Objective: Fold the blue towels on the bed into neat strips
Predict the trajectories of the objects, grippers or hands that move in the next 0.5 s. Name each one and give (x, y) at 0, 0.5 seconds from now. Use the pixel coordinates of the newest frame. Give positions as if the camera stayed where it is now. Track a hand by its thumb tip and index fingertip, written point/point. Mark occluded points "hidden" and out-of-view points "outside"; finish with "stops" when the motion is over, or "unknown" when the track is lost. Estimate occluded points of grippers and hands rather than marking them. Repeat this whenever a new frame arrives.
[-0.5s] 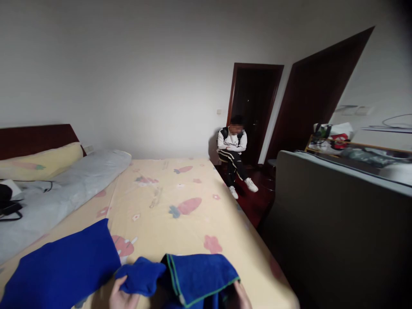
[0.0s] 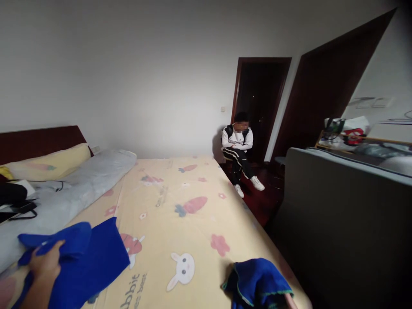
plain blue towel: (108, 276) (51, 279)

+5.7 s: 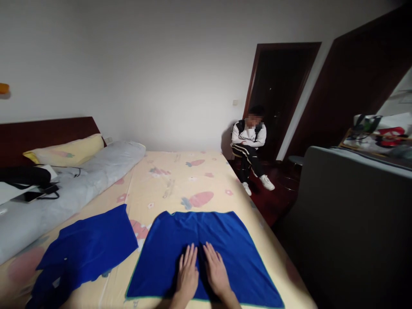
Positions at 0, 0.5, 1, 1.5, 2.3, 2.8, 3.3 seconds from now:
blue towel with green trim: (198, 253) (198, 255) (198, 255) (198, 255) (198, 247) (200, 240) (197, 234)
left hand: (190, 269)/(195, 249) (138, 285)/(140, 266) (175, 240)/(175, 230) (191, 234)/(195, 224) (157, 215)/(159, 212) (157, 212)/(158, 211) (192, 225)/(194, 216)
right hand: (208, 262)/(203, 247) (264, 282)/(264, 266) (219, 244)/(220, 233) (198, 237)/(195, 225) (236, 218)/(235, 217) (243, 215)/(243, 216) (199, 224)/(198, 215)

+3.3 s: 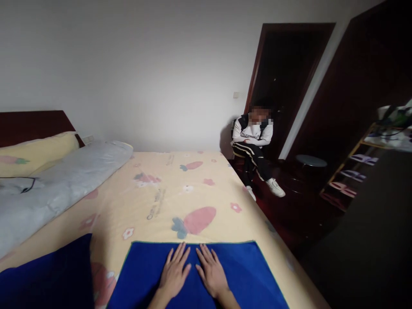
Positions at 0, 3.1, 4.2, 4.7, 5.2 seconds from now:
blue towel with green trim: (195, 283) (207, 300) (177, 274) (187, 276) (185, 226)
left hand: (187, 264)/(190, 247) (177, 218)/(175, 225) outside outside (106, 234)/(106, 232)
right hand: (198, 264)/(195, 247) outside outside/(315, 277) outside/(324, 293) (274, 242)/(262, 231)

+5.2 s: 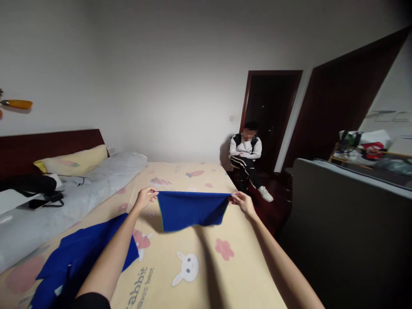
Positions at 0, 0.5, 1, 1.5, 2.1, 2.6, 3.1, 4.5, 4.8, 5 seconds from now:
blue towel with green trim: (192, 209) (199, 258) (200, 278) (199, 276) (199, 276) (199, 276) (199, 276) (198, 267) stops
left hand: (159, 193)/(157, 195) (156, 289)/(160, 292) outside/(162, 304) (183, 296)/(184, 275) (190, 287)/(194, 268) (177, 278)/(182, 261) (178, 241)/(176, 231) (153, 293)/(155, 293) (155, 279)/(157, 285) (154, 284)/(159, 285)
right hand: (233, 195)/(232, 197) (243, 278)/(245, 286) (246, 301)/outside (211, 301)/(212, 280) (201, 290)/(200, 270) (215, 284)/(214, 266) (215, 243)/(218, 234) (243, 287)/(241, 292) (244, 282)/(242, 288) (246, 288)/(243, 287)

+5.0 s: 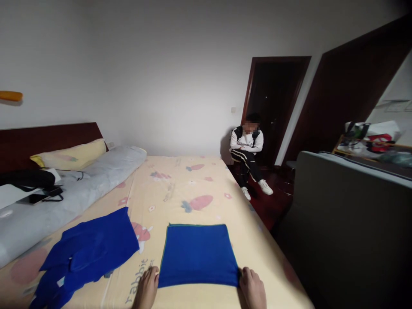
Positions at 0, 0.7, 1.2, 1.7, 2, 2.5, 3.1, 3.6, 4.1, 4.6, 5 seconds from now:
blue towel with green trim: (198, 255) (200, 257) (198, 256) (198, 263) (199, 264) (199, 264) (198, 256) (197, 255) (198, 255) (197, 272) (196, 271)
left hand: (154, 273)/(160, 274) (167, 291)/(173, 277) (155, 285)/(163, 282) (153, 282)/(158, 272) (191, 297)/(197, 280) (153, 297)/(164, 282) (166, 263)/(171, 255) (165, 278)/(172, 264) (160, 270)/(168, 264) (156, 277)/(160, 273) (170, 275)/(177, 263)
right hand: (244, 277)/(241, 276) (228, 290)/(223, 280) (241, 284)/(235, 280) (242, 279)/(238, 272) (203, 295)/(196, 283) (237, 292)/(229, 280) (225, 263)/(219, 252) (220, 273)/(215, 264) (235, 267)/(228, 261) (233, 271)/(231, 269) (219, 273)/(210, 264)

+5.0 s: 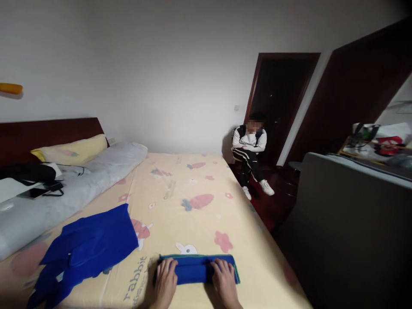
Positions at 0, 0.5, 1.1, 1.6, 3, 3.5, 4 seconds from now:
blue towel with green trim: (195, 270) (195, 269) (194, 272) (194, 273) (192, 260) (193, 261) (199, 260)
left hand: (169, 274)/(177, 262) (161, 288)/(169, 270) (155, 276)/(163, 267) (162, 272)/(168, 262) (155, 276)/(163, 261) unknown
right hand: (218, 274)/(210, 264) (222, 282)/(218, 270) (233, 271)/(229, 271) (226, 271)/(218, 258) (228, 252)/(223, 245) (199, 241)/(195, 221) (209, 241)/(197, 227)

